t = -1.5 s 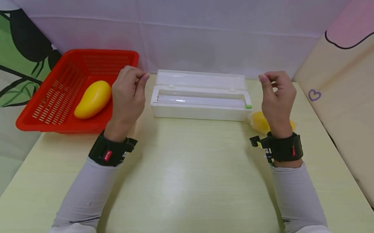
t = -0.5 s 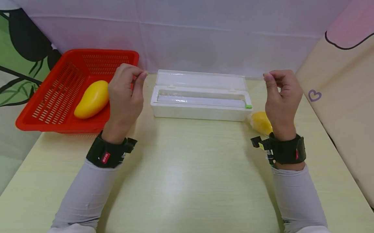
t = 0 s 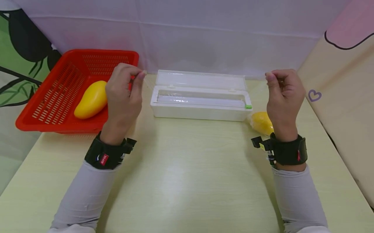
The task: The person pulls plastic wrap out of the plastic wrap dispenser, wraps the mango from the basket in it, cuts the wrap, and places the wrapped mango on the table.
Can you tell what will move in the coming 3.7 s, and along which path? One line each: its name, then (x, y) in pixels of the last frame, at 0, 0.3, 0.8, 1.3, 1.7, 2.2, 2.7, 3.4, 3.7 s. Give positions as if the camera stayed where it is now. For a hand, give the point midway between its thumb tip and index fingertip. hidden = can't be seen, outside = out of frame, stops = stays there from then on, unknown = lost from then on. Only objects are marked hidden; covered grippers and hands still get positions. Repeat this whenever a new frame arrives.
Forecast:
left hand: (140, 73) (139, 73) (138, 73) (136, 72) (135, 71) (133, 71) (131, 71) (128, 70) (126, 69)
right hand: (262, 75) (263, 75) (266, 74) (268, 74) (271, 74) (275, 73) (278, 73) (284, 72) (286, 72)

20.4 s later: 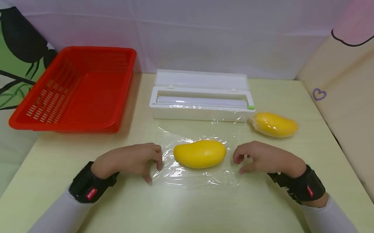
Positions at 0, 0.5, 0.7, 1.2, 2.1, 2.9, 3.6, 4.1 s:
yellow mango: (200, 154) (200, 154) (200, 154) (200, 154) (199, 140) (200, 139) (201, 146) (201, 140)
sheet of clear plastic wrap: (198, 157) (198, 157) (197, 155) (197, 151) (196, 138) (198, 137) (201, 143) (203, 137)
left hand: (150, 175) (148, 180) (148, 179) (144, 164) (150, 139) (155, 135) (188, 157) (183, 146)
right hand: (231, 168) (235, 183) (235, 183) (235, 172) (229, 143) (223, 141) (218, 138) (224, 126)

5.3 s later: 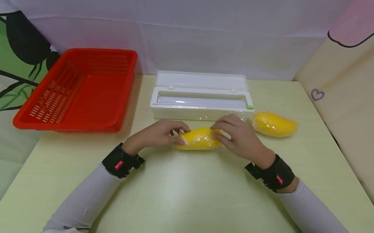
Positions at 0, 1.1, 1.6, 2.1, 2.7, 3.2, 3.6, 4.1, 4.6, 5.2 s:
yellow mango: (199, 139) (198, 137) (197, 135) (196, 132) (199, 131) (202, 128) (202, 127) (200, 124) stops
sheet of clear plastic wrap: (199, 137) (198, 135) (196, 133) (193, 131) (199, 129) (202, 128) (202, 126) (200, 122) stops
left hand: (182, 138) (183, 136) (175, 135) (162, 124) (188, 133) (188, 132) (187, 127) (186, 124) stops
right hand: (208, 134) (207, 127) (202, 135) (204, 133) (203, 131) (202, 128) (204, 127) (204, 125) stops

